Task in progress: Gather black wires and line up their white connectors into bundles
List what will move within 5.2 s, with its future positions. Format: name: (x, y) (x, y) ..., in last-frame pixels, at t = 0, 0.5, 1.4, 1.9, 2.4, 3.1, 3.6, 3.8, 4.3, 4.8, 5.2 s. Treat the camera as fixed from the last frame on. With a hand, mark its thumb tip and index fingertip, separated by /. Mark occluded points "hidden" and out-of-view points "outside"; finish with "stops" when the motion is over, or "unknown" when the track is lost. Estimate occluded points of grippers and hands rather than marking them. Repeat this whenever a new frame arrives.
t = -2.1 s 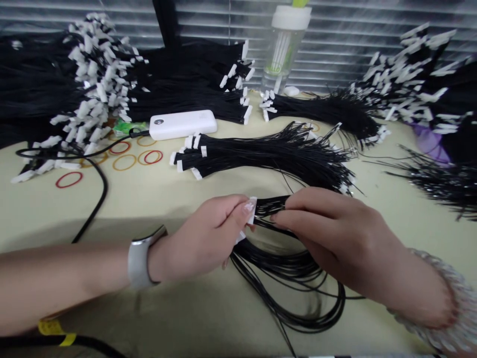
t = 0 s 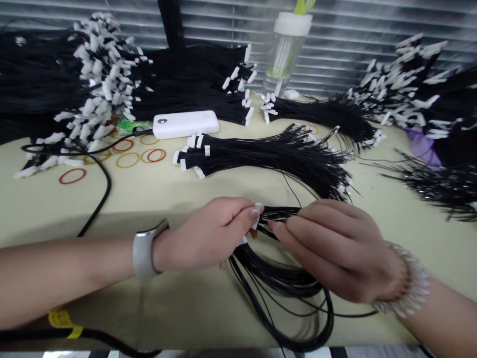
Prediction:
black wire harness with white connectors: (287, 276) (286, 280) (286, 289) (281, 276) (286, 275) (286, 274) (286, 275) (287, 277) (284, 273) (284, 279) (280, 280)
left hand: (262, 207)/(252, 235) (262, 206)/(254, 235) (267, 212)/(258, 240) (262, 204)/(245, 230) (263, 210)/(247, 234) (263, 212)/(246, 234) (260, 212)/(246, 235) (263, 213)/(246, 235) (263, 211)/(247, 236) (261, 216)/(246, 239) (262, 217)/(246, 239)
right hand: (293, 241)/(284, 239) (289, 232)/(283, 231) (276, 241)/(276, 245) (280, 236)/(280, 235) (290, 240)/(283, 244) (287, 233)/(284, 243) (279, 233)/(271, 236) (284, 235)/(277, 240) (293, 236)/(283, 244) (288, 238)/(270, 239) (283, 237)/(266, 238)

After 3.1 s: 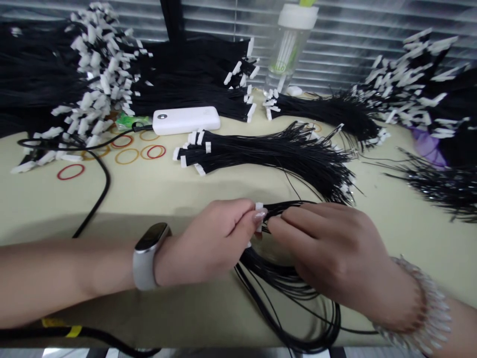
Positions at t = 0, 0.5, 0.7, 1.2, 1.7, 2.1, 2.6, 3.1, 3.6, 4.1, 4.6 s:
black wire harness with white connectors: (287, 274) (287, 275) (288, 277) (286, 273) (285, 280) (281, 280) (286, 259) (301, 235) (290, 223) (293, 248) (289, 264)
left hand: (264, 211)/(247, 233) (261, 211)/(246, 234) (264, 212)/(247, 234) (264, 210)/(248, 235) (263, 215)/(246, 238) (263, 216)/(246, 239) (255, 199)/(245, 227) (245, 183)/(240, 209) (243, 177)/(238, 202) (254, 194)/(244, 220) (260, 202)/(249, 228)
right hand: (289, 233)/(286, 242) (281, 233)/(272, 236) (286, 234)/(278, 239) (295, 236)/(284, 243) (290, 237)/(271, 239) (285, 236)/(267, 237) (290, 203)/(299, 183) (306, 247)/(340, 226) (320, 236)/(326, 238) unknown

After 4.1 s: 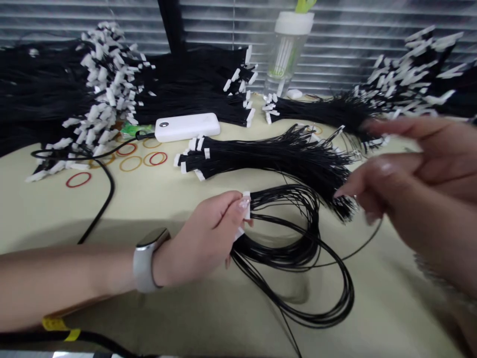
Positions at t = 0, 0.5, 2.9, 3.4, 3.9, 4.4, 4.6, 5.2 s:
black wire harness with white connectors: (289, 255) (284, 271) (285, 248) (282, 256) (283, 265) (285, 265) (283, 264) (281, 271)
left hand: (250, 200)/(241, 226) (256, 207)/(245, 234) (248, 196)/(243, 221) (254, 205)/(244, 230) (257, 211)/(242, 235) (258, 212)/(243, 236) stops

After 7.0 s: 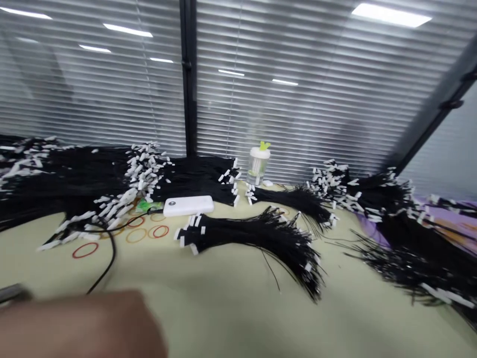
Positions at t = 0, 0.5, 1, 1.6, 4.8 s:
black wire harness with white connectors: (238, 239) (232, 203) (202, 183) hidden hidden

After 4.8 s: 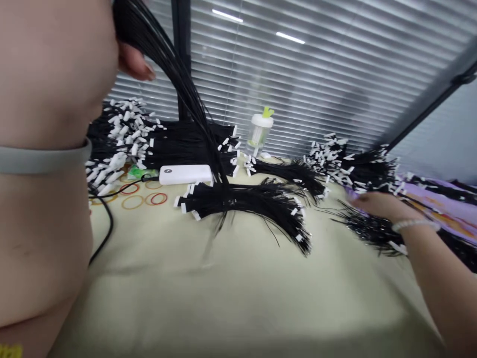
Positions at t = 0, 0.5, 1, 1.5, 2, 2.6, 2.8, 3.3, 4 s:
black wire harness with white connectors: hidden hidden (218, 128) (298, 177) (323, 263) (291, 260) (282, 259) (282, 257) (279, 235)
large bunch of metal-tipped black wires: (388, 229) (430, 248) (418, 249) (395, 222) stops
right hand: (353, 193)/(356, 199) (404, 258)/(402, 252) (379, 238)/(374, 221) (289, 208)/(278, 209) (364, 273)/(347, 257) (250, 246)/(252, 258) (252, 243)/(261, 255) (254, 240)/(263, 250) (279, 218)/(285, 220)

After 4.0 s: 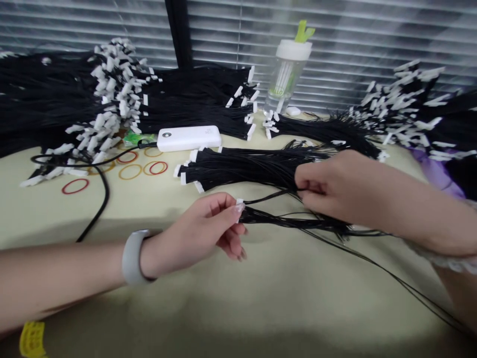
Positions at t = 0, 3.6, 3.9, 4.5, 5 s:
black wire harness with white connectors: (306, 221) (380, 189) (356, 175) (334, 173) (329, 166)
left hand: (246, 207)/(237, 223) (301, 215)/(283, 204) (278, 205)/(258, 209) (245, 202)/(257, 195) (245, 197)/(246, 195)
right hand: (307, 195)/(316, 198) outside/(471, 133) (441, 112)/(423, 129) (442, 116)/(427, 128) (457, 114)/(437, 125)

